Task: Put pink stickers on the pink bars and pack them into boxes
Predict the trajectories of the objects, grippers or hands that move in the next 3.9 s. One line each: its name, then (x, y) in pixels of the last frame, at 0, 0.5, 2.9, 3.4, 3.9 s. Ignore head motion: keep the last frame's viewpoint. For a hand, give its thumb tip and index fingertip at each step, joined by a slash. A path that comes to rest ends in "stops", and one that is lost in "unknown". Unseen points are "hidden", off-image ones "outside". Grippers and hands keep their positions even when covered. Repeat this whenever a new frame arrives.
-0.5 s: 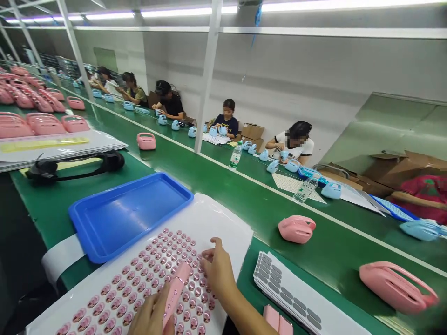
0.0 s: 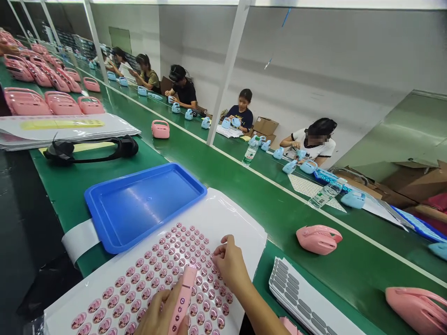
right hand: (218, 257)/(220, 244) (199, 266)/(204, 256) (221, 254)/(221, 238) (213, 252)/(213, 241) (204, 249)/(213, 242)

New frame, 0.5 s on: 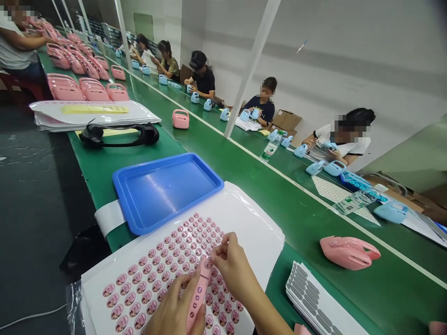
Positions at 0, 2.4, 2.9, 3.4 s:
right hand: (216, 258)/(223, 250) (239, 251)/(239, 235) (229, 246)/(230, 236) (222, 243)/(232, 237)

